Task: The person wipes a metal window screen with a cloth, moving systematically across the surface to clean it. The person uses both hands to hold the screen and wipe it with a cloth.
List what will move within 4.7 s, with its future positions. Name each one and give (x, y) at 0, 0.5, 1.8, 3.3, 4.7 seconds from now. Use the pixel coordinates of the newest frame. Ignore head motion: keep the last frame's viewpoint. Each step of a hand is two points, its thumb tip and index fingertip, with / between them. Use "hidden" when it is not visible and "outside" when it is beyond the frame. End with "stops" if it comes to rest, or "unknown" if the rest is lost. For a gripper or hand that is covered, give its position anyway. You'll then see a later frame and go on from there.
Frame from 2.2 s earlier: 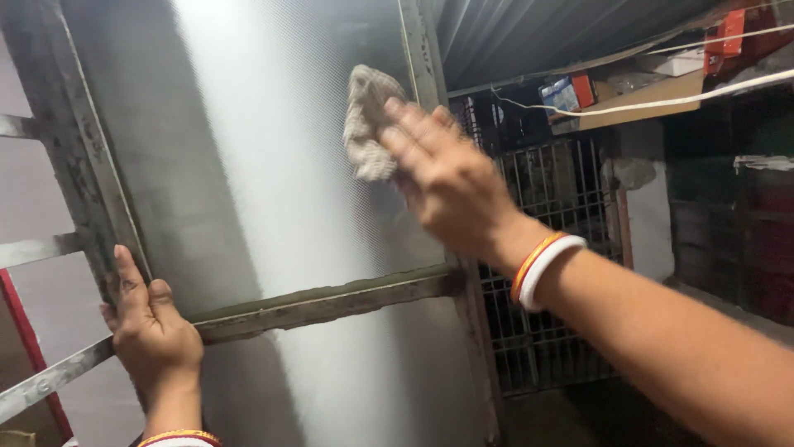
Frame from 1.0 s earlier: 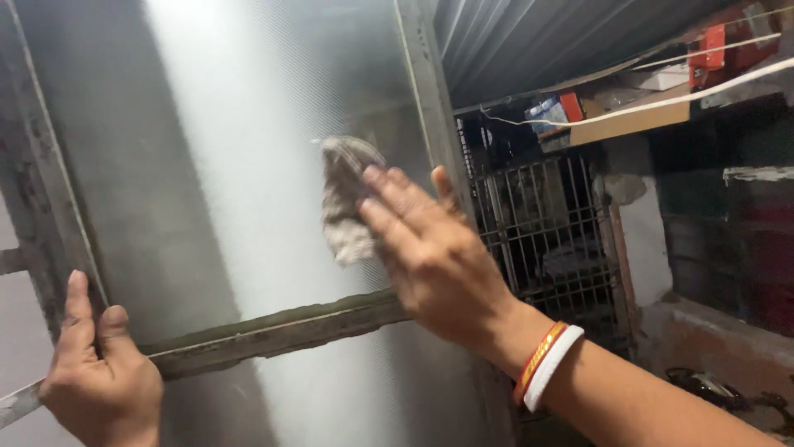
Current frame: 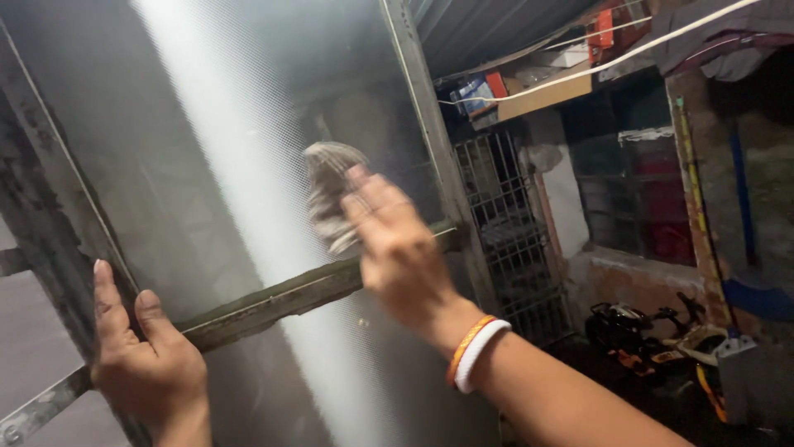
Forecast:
grey-beige cleaning cloth: (334, 195) (371, 173) (274, 212) (350, 122) (295, 31)
left hand: (145, 294)/(96, 266) (293, 308)/(269, 267) (311, 301)/(283, 264) (302, 304)/(275, 264) (352, 81)/(308, 11)
right hand: (371, 234)/(347, 194) (392, 221)/(376, 176) (329, 241)/(299, 204) (376, 170)/(356, 125) (407, 155)/(433, 119)

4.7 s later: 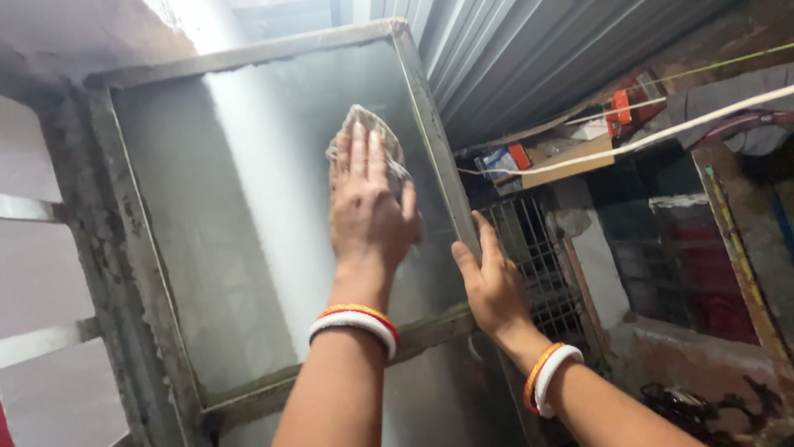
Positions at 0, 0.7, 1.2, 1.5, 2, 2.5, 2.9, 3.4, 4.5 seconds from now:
grey-beige cleaning cloth: (367, 149) (394, 122) (374, 97) (298, 93) (310, 95) (361, 92) (334, 89) (288, 88) (255, 93)
left hand: (411, 185)/(378, 135) (413, 148)/(401, 107) (390, 120)/(375, 79) (330, 112)/(300, 78) (337, 112)/(308, 78) (382, 121)/(364, 78) (367, 116)/(342, 76) (328, 108)/(299, 73) (288, 102)/(257, 67)
right hand: (459, 243)/(480, 210) (461, 246)/(485, 215) (460, 247)/(484, 217) (461, 246)/(482, 218) (461, 247)/(483, 220) (463, 248)/(484, 220) (469, 248)/(488, 220) (469, 246)/(486, 217) (484, 234)/(500, 205)

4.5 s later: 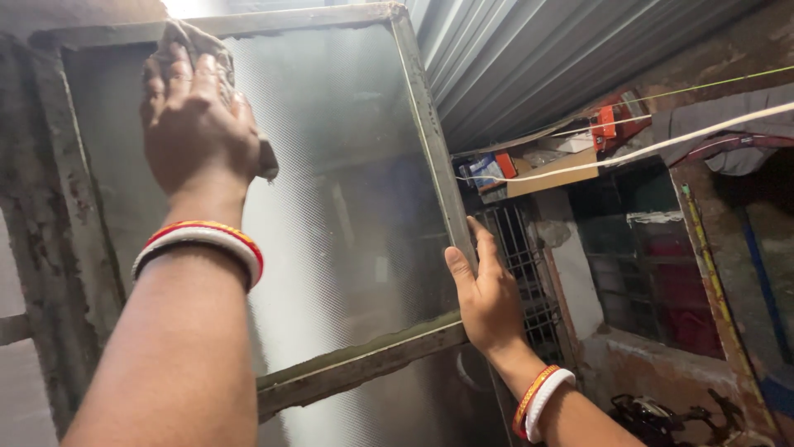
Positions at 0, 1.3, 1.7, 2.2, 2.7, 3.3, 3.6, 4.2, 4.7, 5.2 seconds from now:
grey-beige cleaning cloth: (205, 81) (246, 119) (149, 104) (182, 125) (188, 135) (246, 155) (237, 157) (240, 151) (310, 143) (326, 149)
left hand: (243, 93)/(208, 52) (266, 137)/(245, 95) (193, 120)/(145, 81) (213, 140)/(174, 105) (219, 151)/(177, 117) (282, 162)/(235, 130) (193, 163)/(167, 127) (188, 234)/(169, 190) (194, 244)/(176, 199) (194, 249)/(173, 203)
right hand: (453, 248)/(471, 217) (461, 248)/(478, 219) (462, 249)/(479, 220) (466, 250)/(482, 221) (465, 251)/(482, 221) (404, 238)/(423, 187) (221, 237)/(207, 170) (241, 218)/(225, 173) (307, 201)/(288, 154) (328, 199)/(312, 154)

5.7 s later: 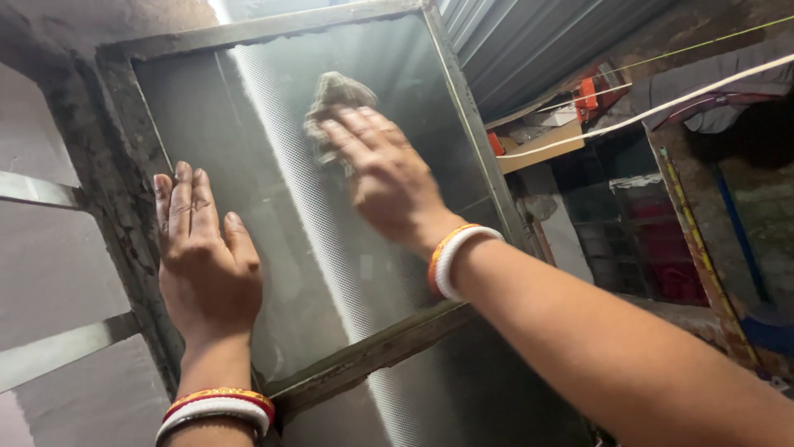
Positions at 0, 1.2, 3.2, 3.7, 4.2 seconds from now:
grey-beige cleaning cloth: (337, 112) (379, 139) (368, 209) (367, 230) (391, 222)
left hand: (226, 218)/(198, 174) (230, 252)/(202, 210) unknown
right hand: (356, 162)/(330, 120) (396, 181)/(372, 146) (402, 247)/(372, 214) (400, 273)/(353, 246) (418, 268)/(368, 238)

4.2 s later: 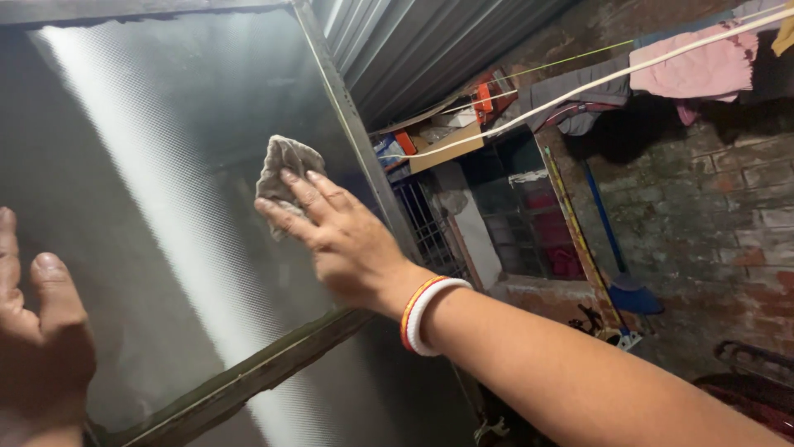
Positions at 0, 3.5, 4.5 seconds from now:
grey-beige cleaning cloth: (289, 181) (339, 236) (269, 241)
right hand: (317, 231)/(262, 197) (339, 285)/(314, 246) (363, 285)/(359, 305)

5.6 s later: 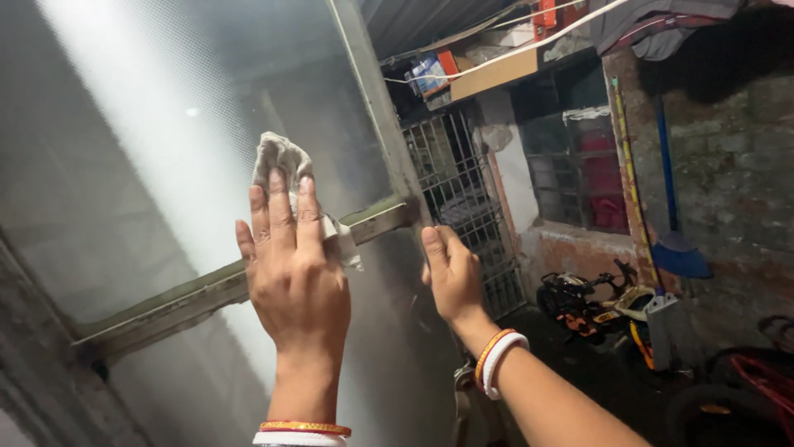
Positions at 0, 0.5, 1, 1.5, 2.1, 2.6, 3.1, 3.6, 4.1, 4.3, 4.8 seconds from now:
grey-beige cleaning cloth: (293, 192) (288, 198) (261, 210) (208, 206) (104, 219) (110, 212) (118, 207) (162, 189) (176, 194) (223, 194) (212, 194)
left hand: (322, 227)/(300, 181) (311, 230)/(290, 182) (288, 242)/(264, 192) (237, 240)/(206, 192) (156, 247)/(108, 192) (172, 240)/(115, 186) (177, 232)/(116, 181) (205, 208)/(149, 155) (210, 217)/(162, 171) (255, 221)/(220, 166) (262, 280)/(196, 216)
right hand: (429, 229)/(422, 249) (438, 224)/(430, 244) (441, 224)/(431, 241) (429, 220)/(420, 237) (441, 217)/(430, 231) (444, 213)/(431, 228) (450, 211)/(434, 227) (446, 211)/(428, 225) (444, 212)/(435, 218) (433, 212)/(440, 182) (254, 228)/(225, 175)

